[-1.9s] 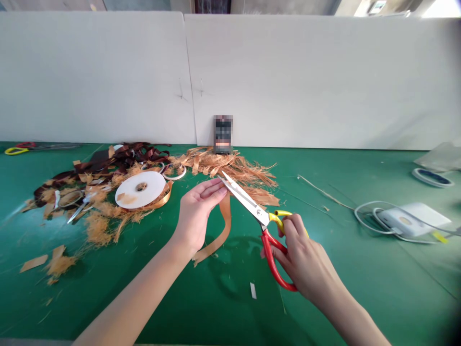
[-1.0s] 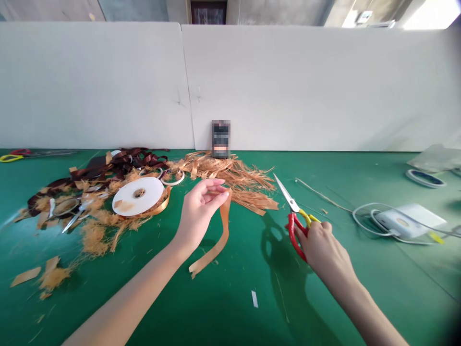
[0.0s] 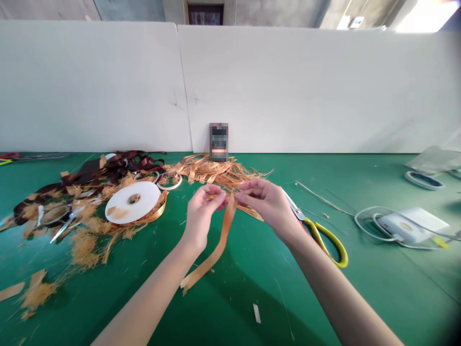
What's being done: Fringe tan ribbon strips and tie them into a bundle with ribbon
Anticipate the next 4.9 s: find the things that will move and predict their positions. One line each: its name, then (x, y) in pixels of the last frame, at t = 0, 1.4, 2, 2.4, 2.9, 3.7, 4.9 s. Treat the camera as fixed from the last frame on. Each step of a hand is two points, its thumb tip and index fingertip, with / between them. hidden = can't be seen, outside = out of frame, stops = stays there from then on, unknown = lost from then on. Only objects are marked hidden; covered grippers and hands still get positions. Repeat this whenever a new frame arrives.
tan ribbon strip: (221, 245) (207, 251) (209, 253) (214, 253) (215, 255) (209, 258) (212, 260)
left hand: (226, 193)/(221, 191) (229, 209)/(228, 217) (229, 209)/(227, 217) (230, 210)/(228, 220) (229, 211)/(227, 218) (229, 210)/(228, 222) (230, 212)/(223, 205)
right hand: (236, 194)/(242, 190) (232, 199)/(233, 187) (226, 190)/(230, 188) (230, 197)/(236, 202) (238, 178)/(246, 187) (230, 208)/(235, 198) (240, 195)/(245, 188)

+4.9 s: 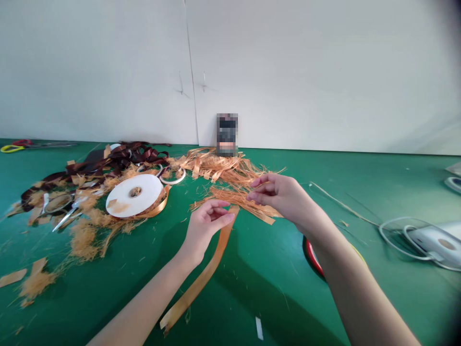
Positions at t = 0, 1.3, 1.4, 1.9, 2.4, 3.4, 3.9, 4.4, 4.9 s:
tan ribbon strip: (212, 267) (213, 266) (213, 266) (215, 266) (216, 267) (201, 263) (198, 267) (210, 250) (235, 242)
left hand: (235, 215)/(228, 206) (238, 219)/(231, 210) (236, 219)/(230, 210) (237, 218)/(230, 210) (237, 218)/(231, 210) (234, 215)/(234, 215) (230, 218)/(229, 218) (234, 222)/(229, 221) (247, 249)/(249, 248)
right hand: (247, 196)/(254, 189) (243, 202)/(247, 190) (245, 196)/(252, 187) (241, 207)/(242, 193) (247, 191)/(262, 185) (247, 210)/(248, 202) (259, 213)/(268, 215) (244, 209)/(250, 206) (252, 235)/(252, 244)

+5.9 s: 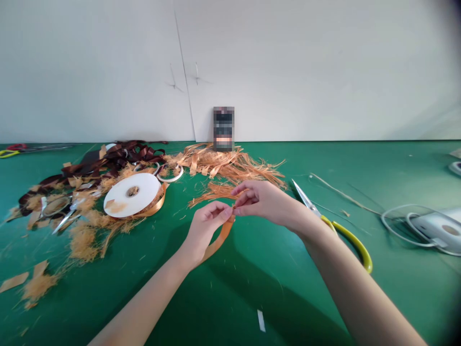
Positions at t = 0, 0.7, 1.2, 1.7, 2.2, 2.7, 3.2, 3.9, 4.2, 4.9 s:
tan ribbon strip: (218, 242) (215, 235) (217, 242) (215, 244) (214, 241) (216, 242) (214, 239) (232, 215) (234, 210) (226, 217)
left hand: (233, 208)/(232, 215) (226, 206)/(223, 209) (230, 209)/(225, 202) (230, 211)/(225, 202) (228, 212)/(222, 201) (221, 206)/(215, 199) (235, 215)/(228, 205) stops
right hand: (234, 212)/(233, 198) (233, 213)/(246, 198) (233, 209)/(243, 197) (229, 211)/(243, 204) (227, 214)/(240, 202) (229, 213)/(244, 198) (234, 209)/(247, 199) (237, 209)/(250, 198) (255, 201)/(270, 197) (257, 200)/(270, 196)

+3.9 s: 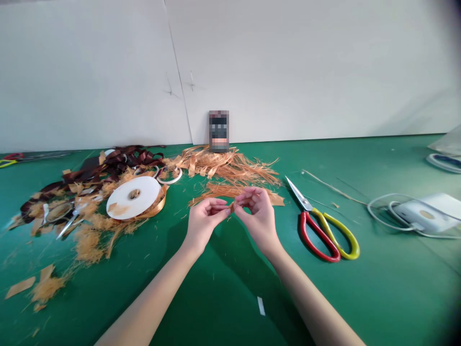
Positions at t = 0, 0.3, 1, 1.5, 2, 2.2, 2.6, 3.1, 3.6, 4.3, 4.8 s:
tan ribbon strip: (230, 210) (232, 206) (225, 212) (215, 233) (215, 233) (217, 243) (214, 247) stops
right hand: (234, 205)/(246, 194) (251, 197)/(264, 192) (253, 195)/(264, 191) (230, 210)/(240, 199) (228, 212)/(238, 201) (227, 213)/(237, 203) (227, 212)/(240, 208) (229, 210)/(242, 207) (231, 209)/(244, 205) (235, 207)/(247, 201) (238, 203)/(249, 198)

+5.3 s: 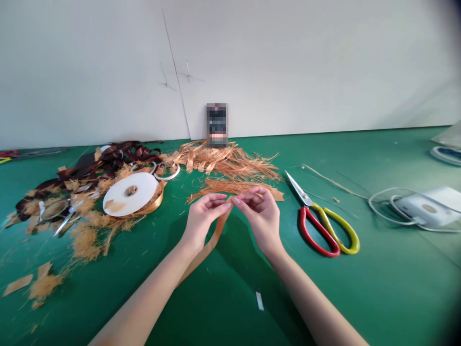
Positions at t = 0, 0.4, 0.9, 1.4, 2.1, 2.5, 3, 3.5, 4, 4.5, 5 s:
tan ribbon strip: (212, 243) (213, 242) (213, 244) (220, 230) (224, 214) (222, 212) (228, 224) (207, 226) (215, 222) (216, 226) (221, 226)
left hand: (232, 204)/(226, 197) (232, 206)/(226, 199) (233, 205)/(228, 200) (237, 179)/(236, 181) (241, 177)/(238, 185) (232, 169)/(228, 185) (232, 173)/(236, 174) (235, 160)/(238, 176) (246, 179)/(242, 196) (245, 180)/(241, 198) (247, 188)/(240, 200)
right hand: (236, 199)/(250, 194) (241, 196)/(255, 193) (235, 199)/(248, 192) (240, 175)/(258, 164) (249, 172)/(275, 160) (276, 144)/(305, 138) (233, 179)/(247, 162) (235, 176)/(248, 160) (247, 178)/(255, 156) (246, 179)/(253, 158) (260, 165)/(276, 147)

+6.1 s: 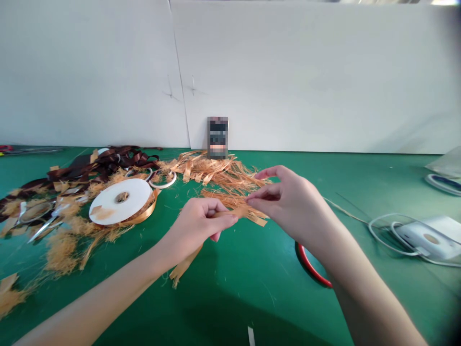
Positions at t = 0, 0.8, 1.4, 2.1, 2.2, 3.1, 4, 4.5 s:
tan ribbon strip: (192, 255) (178, 273) (212, 239) (215, 244) (215, 242) (227, 205) (231, 211) (226, 210)
left hand: (239, 216)/(229, 228) (243, 207)/(240, 206) (230, 197)/(228, 208) (237, 203)/(232, 210) (235, 202)/(232, 204) (240, 208)/(226, 195) (244, 214)/(228, 201) (236, 211)/(222, 203)
right hand: (252, 198)/(259, 178) (240, 210)/(240, 184) (240, 210)/(242, 184) (238, 211)/(239, 186) (239, 211)/(240, 186) (245, 209)/(245, 182) (250, 210)/(252, 186) (266, 199)/(270, 178)

